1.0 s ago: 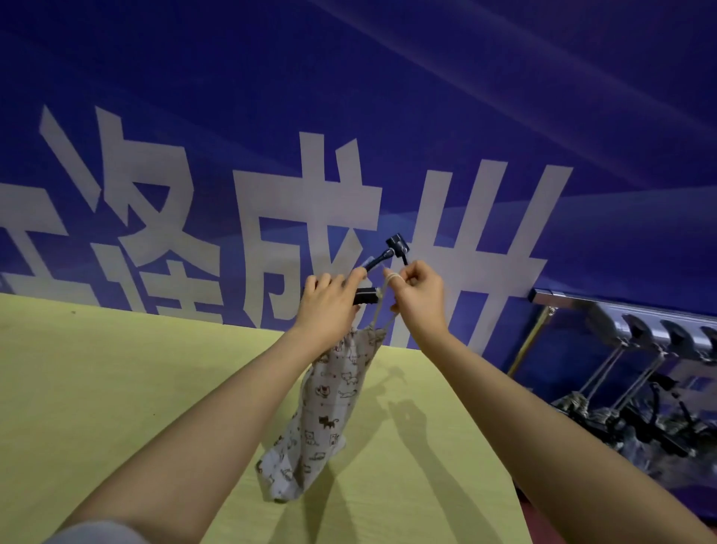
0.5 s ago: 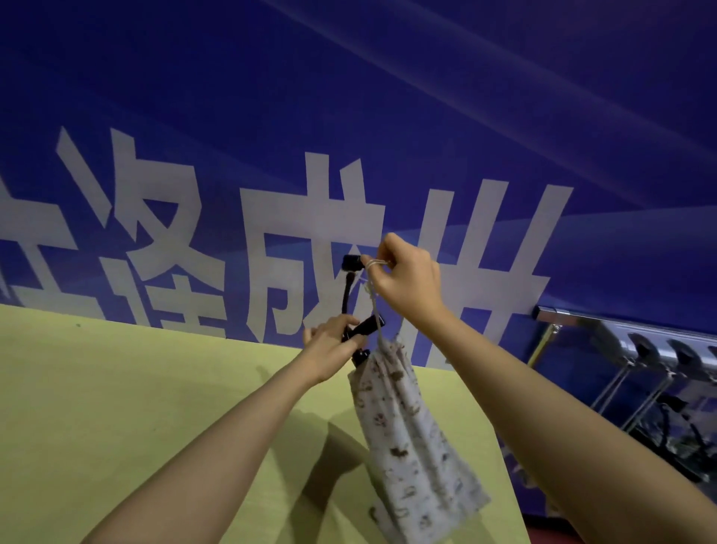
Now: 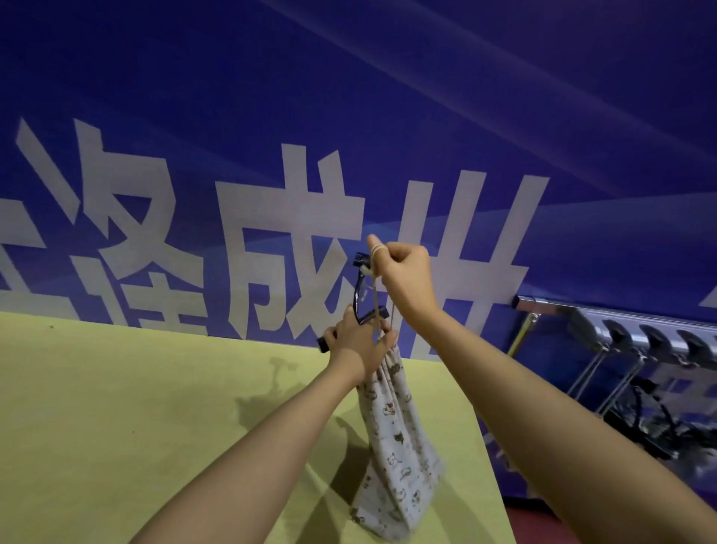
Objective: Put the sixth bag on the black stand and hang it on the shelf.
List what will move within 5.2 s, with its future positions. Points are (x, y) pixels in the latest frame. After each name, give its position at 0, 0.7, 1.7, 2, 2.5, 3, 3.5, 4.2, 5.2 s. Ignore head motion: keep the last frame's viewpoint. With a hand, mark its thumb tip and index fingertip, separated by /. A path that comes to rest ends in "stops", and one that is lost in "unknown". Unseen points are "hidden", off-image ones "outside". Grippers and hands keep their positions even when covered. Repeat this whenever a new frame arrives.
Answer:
patterned white drawstring bag: (395, 449) (352, 469) (556, 498) outside outside outside outside outside outside
black gooseneck stand: (358, 320) (367, 319) (546, 352) (694, 413) outside outside outside outside outside
left hand: (395, 328)/(387, 333) (375, 347)/(372, 343) (572, 386)/(553, 369) (709, 439)/(695, 418) outside outside outside outside outside
right hand: (372, 236)/(376, 274) (423, 226)/(429, 259) (650, 241)/(642, 290) outside outside outside outside outside outside

